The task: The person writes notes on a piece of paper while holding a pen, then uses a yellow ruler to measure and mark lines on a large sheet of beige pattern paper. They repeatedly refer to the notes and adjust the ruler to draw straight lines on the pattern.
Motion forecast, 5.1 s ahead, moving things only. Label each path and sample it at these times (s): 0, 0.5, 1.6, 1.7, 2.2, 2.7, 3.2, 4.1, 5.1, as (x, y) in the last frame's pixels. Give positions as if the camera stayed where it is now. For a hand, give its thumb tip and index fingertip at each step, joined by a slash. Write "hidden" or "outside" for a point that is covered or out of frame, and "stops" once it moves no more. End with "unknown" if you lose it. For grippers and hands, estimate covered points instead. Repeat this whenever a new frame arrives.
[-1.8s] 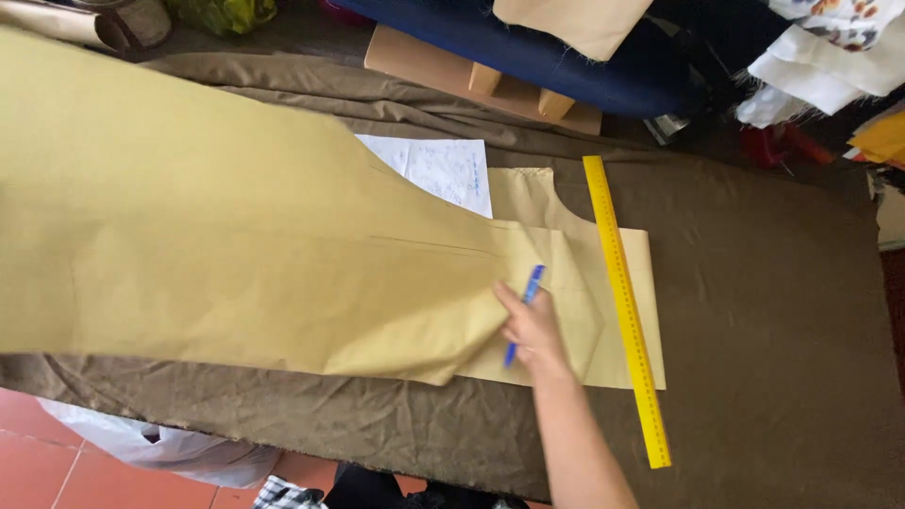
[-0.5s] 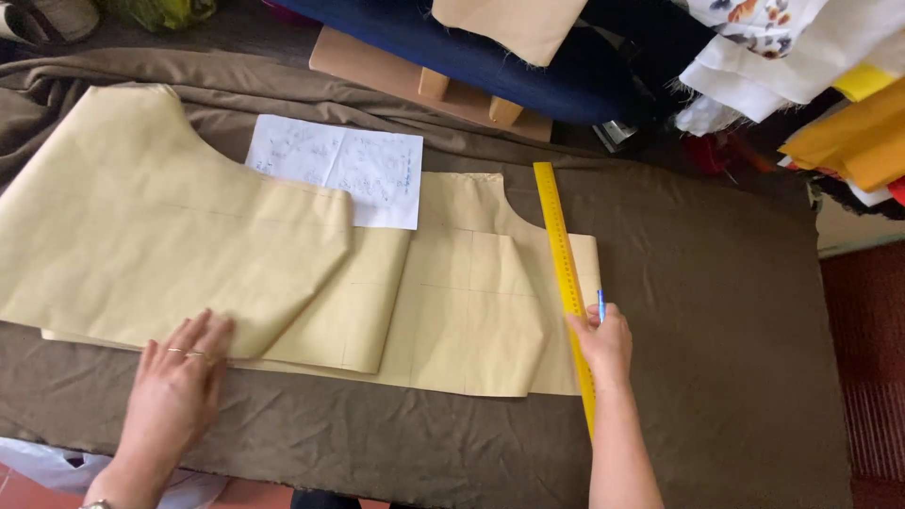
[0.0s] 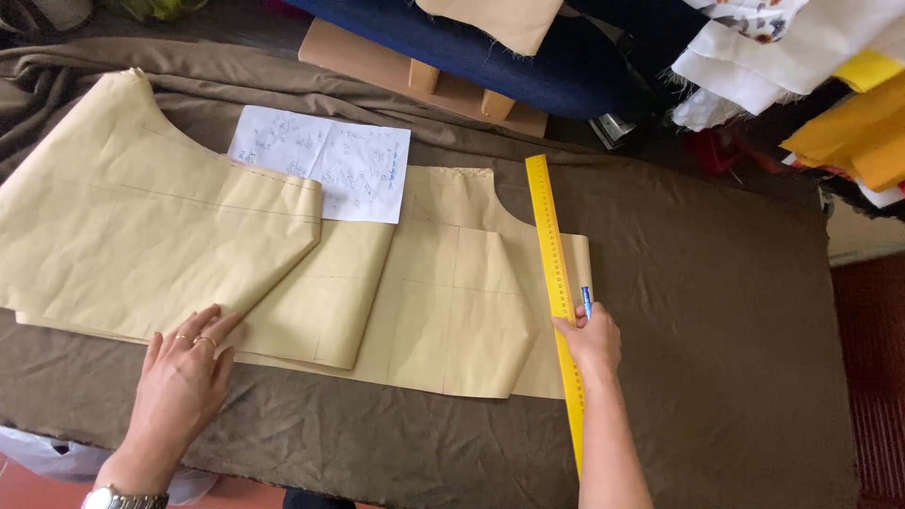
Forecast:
blue pen: (587, 304) (595, 303) (400, 328) (426, 325) (561, 318) (544, 322) (519, 326) (614, 344) (600, 336)
long beige pattern piece with pointed end: (322, 300) (322, 300) (316, 293) (317, 292) (360, 309) (337, 310) (304, 313) (321, 311) (309, 300)
left hand: (229, 353)/(239, 312) (318, 364)/(330, 315) (313, 373)/(319, 347) (312, 374)/(317, 349) (314, 370)/(317, 347) (341, 380)/(354, 327) (363, 378)/(385, 332) (364, 374)/(383, 327) (359, 381)/(408, 332)
right hand: (553, 318)/(573, 322) (572, 307)/(571, 309) (371, 285)/(377, 288) (402, 283)/(409, 284) (533, 294)/(540, 301) (505, 306)/(517, 308) (476, 305)/(487, 305) (581, 320)/(586, 318) (586, 343)/(587, 346)

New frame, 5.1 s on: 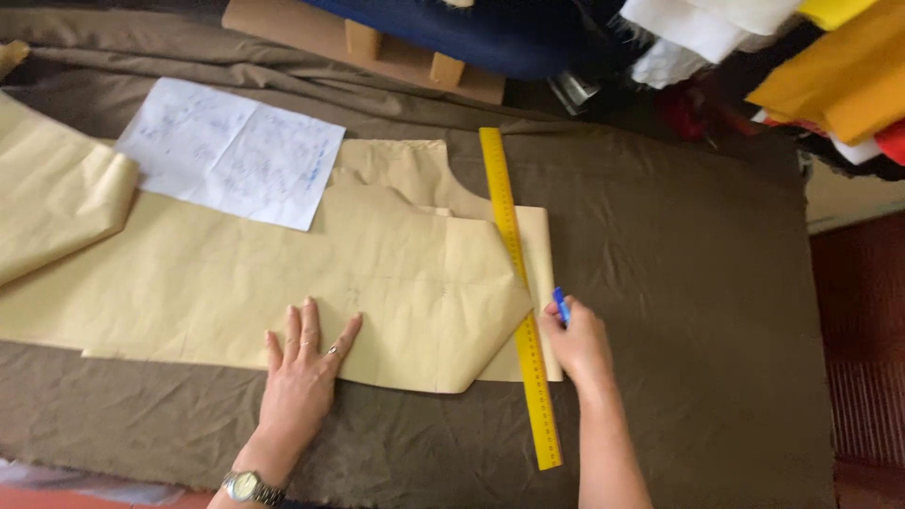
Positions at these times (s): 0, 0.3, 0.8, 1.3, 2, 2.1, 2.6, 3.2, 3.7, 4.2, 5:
yellow ruler: (519, 283) (522, 285) (530, 285) (498, 290) (204, 297) (198, 311) (233, 396) (359, 375) (408, 356) (410, 355) (414, 349)
blue pen: (563, 310) (539, 324) (559, 326) (545, 321) (465, 347) (493, 326) (517, 347) (496, 269) (471, 271) (473, 273) (479, 274)
left hand: (307, 368)/(357, 315) (309, 364)/(358, 316) (308, 364)/(357, 316) (333, 386)/(353, 330) (218, 334)/(214, 322) (201, 359)/(204, 341) (204, 473)/(208, 457) (350, 459)/(330, 433) (406, 431)/(384, 410) (409, 428)/(396, 431) (413, 427)/(404, 433)
right hand: (548, 318)/(550, 321) (512, 337)/(540, 323) (537, 329)/(542, 334) (510, 326)/(507, 332) (461, 304)/(435, 351) (531, 294)/(472, 323) (548, 332)/(497, 322) (480, 273)/(468, 254) (441, 307)/(450, 259) (443, 302)/(451, 264) (449, 303)/(455, 266)

